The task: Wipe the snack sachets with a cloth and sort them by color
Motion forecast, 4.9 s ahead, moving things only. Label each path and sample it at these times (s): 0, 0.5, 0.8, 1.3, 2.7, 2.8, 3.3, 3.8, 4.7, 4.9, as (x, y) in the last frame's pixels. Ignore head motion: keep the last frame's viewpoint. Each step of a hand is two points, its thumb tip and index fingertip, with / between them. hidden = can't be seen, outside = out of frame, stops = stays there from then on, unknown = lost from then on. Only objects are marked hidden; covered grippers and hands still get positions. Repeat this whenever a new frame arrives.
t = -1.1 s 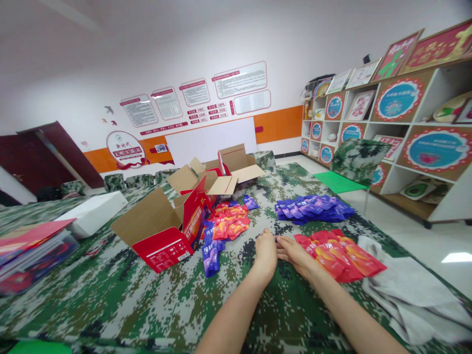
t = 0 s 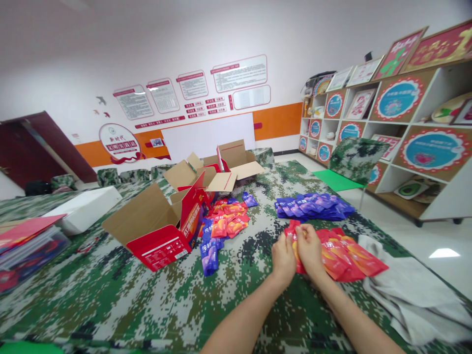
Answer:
red snack sachet: (294, 242) (322, 245) (328, 252) (328, 252) hidden hidden hidden hidden hidden hidden
red snack sachet: (236, 226) (236, 226) (236, 226) (243, 227) (274, 235) (272, 235) (304, 242) (313, 241) stops
left hand: (289, 236)/(294, 239) (281, 243)/(286, 239) (260, 236)/(261, 231) (239, 231)/(240, 229) (275, 237)/(276, 241) (273, 236)/(274, 241) (279, 243)/(285, 243) (314, 249)/(306, 236) (239, 219)/(236, 208) (237, 214)/(234, 204)
right hand: (299, 227)/(298, 231) (321, 227)/(323, 232) (335, 229)/(336, 223) (329, 235)/(327, 233) (277, 218)/(276, 228) (273, 217)/(273, 228) (303, 223)/(301, 220) (312, 223)/(310, 221) (314, 224)/(315, 221) (308, 226)/(308, 224)

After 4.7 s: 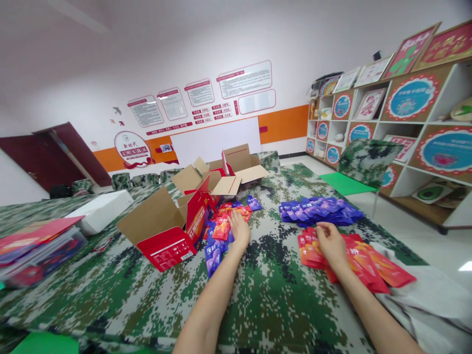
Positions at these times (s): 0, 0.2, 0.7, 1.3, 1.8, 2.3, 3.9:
red snack sachet: (242, 213) (243, 214) (237, 218) (285, 238) (297, 249) (305, 249) (307, 249)
red snack sachet: (221, 230) (221, 230) (221, 230) (221, 230) (221, 230) (221, 230) (253, 252)
left hand: (242, 222)/(239, 211) (240, 217)/(237, 208) (244, 216)/(245, 214) (290, 263)/(296, 249) (298, 249)/(299, 251) (303, 259)/(307, 263) (256, 248)/(252, 243)
right hand: (318, 228)/(318, 225) (310, 230)/(311, 228) (288, 238)/(288, 234) (287, 230)/(282, 228) (302, 230)/(299, 238) (312, 233)/(306, 239) (303, 251)/(302, 242)

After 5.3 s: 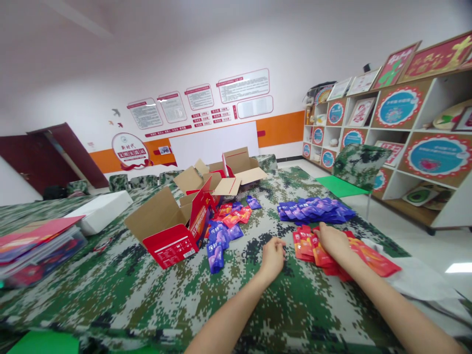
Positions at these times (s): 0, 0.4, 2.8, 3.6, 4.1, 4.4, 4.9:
purple snack sachet: (215, 258) (215, 258) hidden (299, 205) (296, 209) hidden hidden
purple snack sachet: (222, 237) (222, 237) (222, 237) (222, 237) (222, 237) (227, 235) (292, 241)
left hand: (280, 245)/(286, 246) (259, 243)/(264, 242) (278, 232)/(284, 236) (273, 235)/(278, 238) (223, 236)/(213, 232) (235, 240)/(228, 233) (285, 229)/(286, 233)

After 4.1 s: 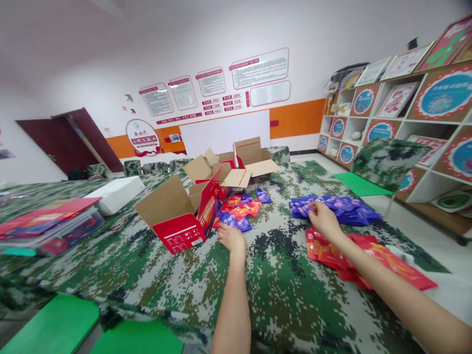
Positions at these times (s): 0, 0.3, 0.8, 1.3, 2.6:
purple snack sachet: (230, 222) (238, 229) (312, 244) (327, 230) (338, 210)
left hand: (232, 229)/(222, 224) (245, 234)/(238, 226) (301, 229)/(302, 232) (301, 219)/(304, 216) (247, 228)/(236, 223)
right hand: (312, 211)/(311, 207) (293, 239)/(293, 234) (310, 230)/(306, 237) (329, 224)/(324, 230) (340, 208)/(341, 209)

